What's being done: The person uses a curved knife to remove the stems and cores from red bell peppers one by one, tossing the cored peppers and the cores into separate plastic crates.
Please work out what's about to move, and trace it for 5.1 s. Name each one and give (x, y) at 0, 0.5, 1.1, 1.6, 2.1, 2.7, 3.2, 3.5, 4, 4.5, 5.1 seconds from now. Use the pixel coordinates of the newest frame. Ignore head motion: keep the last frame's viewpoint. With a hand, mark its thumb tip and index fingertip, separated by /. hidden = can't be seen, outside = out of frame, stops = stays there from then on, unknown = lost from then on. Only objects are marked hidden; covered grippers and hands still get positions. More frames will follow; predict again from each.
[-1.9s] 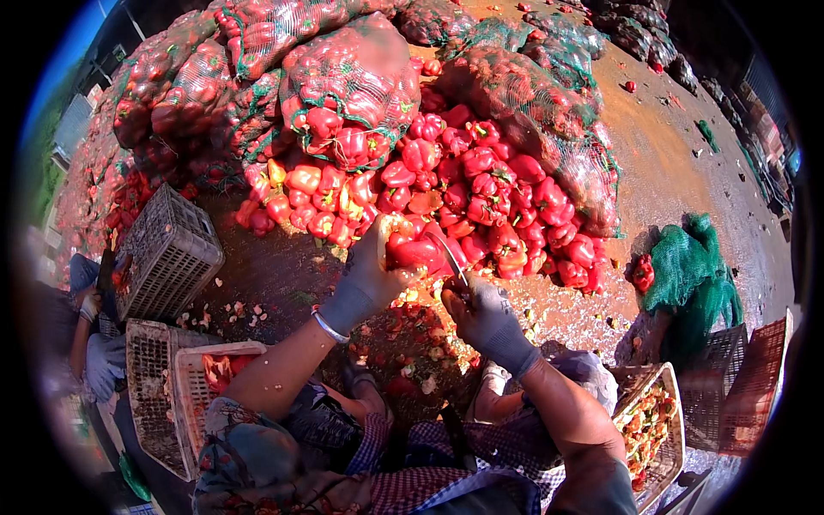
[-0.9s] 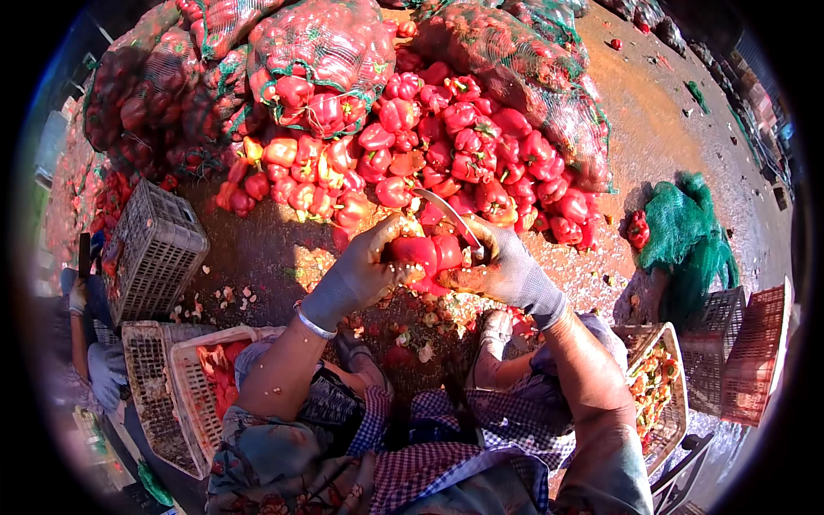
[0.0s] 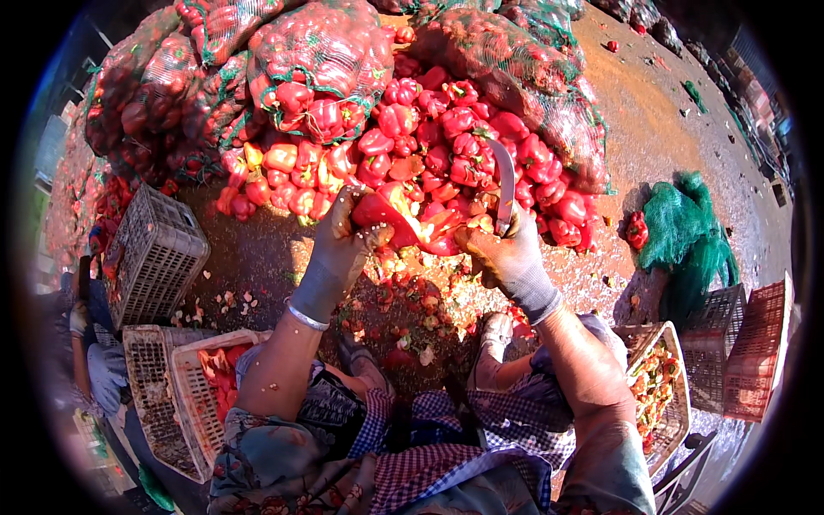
curved knife: (505, 203) (475, 196) (482, 196) (475, 198) (501, 169) (510, 166) (510, 174) (390, 145) (435, 210) (441, 215) (444, 216)
red bell pepper: (388, 216) (341, 196) (335, 189) (353, 200) (338, 199) (329, 205) (355, 185) (364, 185) (411, 215) stops
red bell pepper half: (444, 237) (458, 184) (462, 193) (452, 196) (455, 194) (476, 201) (496, 211) (245, 371) hidden hidden hidden
left hand: (386, 225)/(376, 192) (343, 203)/(335, 187) (352, 199)/(337, 178) (347, 211)/(342, 182) (345, 211)/(331, 178) (334, 213)/(322, 186) (365, 195)/(339, 177) (370, 186)/(364, 171) (394, 204)/(393, 190) (398, 203)/(402, 199) (397, 202)/(400, 194)
right hand: (461, 234)/(473, 208) (473, 215)/(468, 183) (475, 201)/(469, 173) (475, 209)/(465, 176) (474, 206)/(474, 176) (491, 202)/(492, 182) (491, 163)/(486, 158) (355, 207)/(363, 158) (410, 261)/(411, 217) (418, 265)/(423, 227) (415, 265)/(423, 254)

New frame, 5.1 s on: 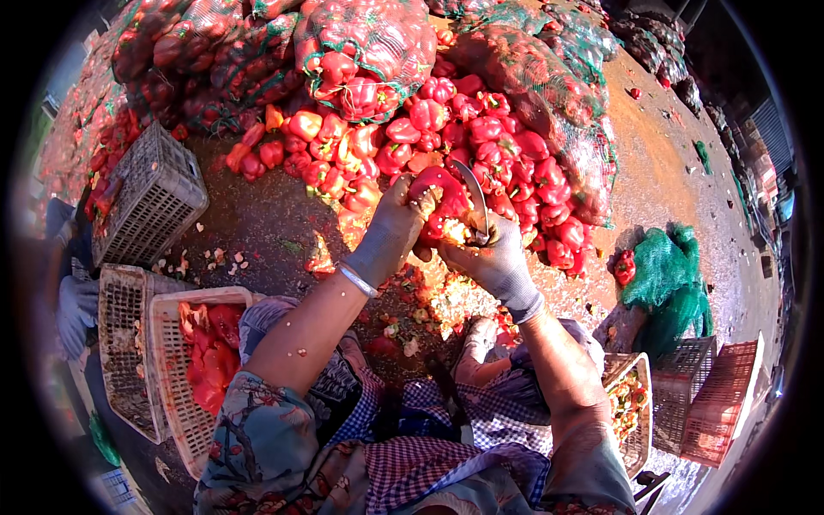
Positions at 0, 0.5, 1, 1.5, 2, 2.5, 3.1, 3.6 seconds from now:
curved knife: (479, 209) (519, 194) (662, 294) (617, 251) (559, 238) (552, 231) (463, 228) (482, 227)
red bell pepper: (440, 200) (442, 199) (256, 212) hidden hidden hidden hidden hidden
pepper stem and core: (455, 233) (488, 211) (641, 309) hidden hidden hidden hidden hidden
red pepper piece: (405, 225) (405, 225) (405, 225) (405, 225) (405, 225) (402, 245) (435, 234) (460, 245)
left hand: (434, 187)/(434, 182) (431, 194)/(419, 164) (252, 206)/(250, 180) (318, 214)/(316, 188) (395, 235)/(402, 218) (398, 227)/(400, 224) (433, 232)/(438, 222) (454, 261)/(456, 240)
right hand: (444, 248)/(451, 240) (490, 213)/(476, 225) (634, 311)/(638, 298) (593, 272)/(593, 271) (526, 255)/(525, 249) (519, 252)/(520, 244) (460, 252)/(469, 204) (467, 253)/(478, 235)

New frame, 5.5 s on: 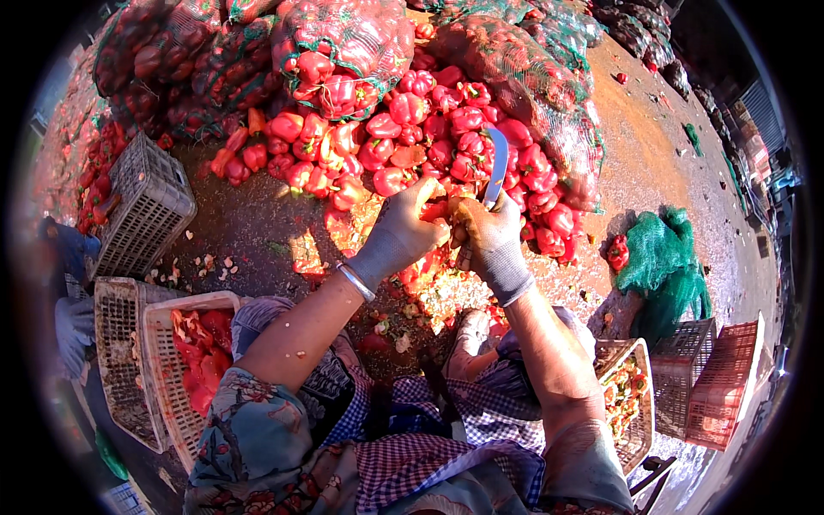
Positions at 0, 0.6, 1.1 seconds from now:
curved knife: (496, 180) (537, 168) (522, 187)
red pepper piece: (436, 210) (368, 196) hidden
left hand: (445, 222)/(447, 193) (377, 209)/(374, 188) (156, 331)/(147, 309)
right hand: (458, 197)/(465, 198) (505, 182)/(499, 173) (477, 226)/(476, 196)

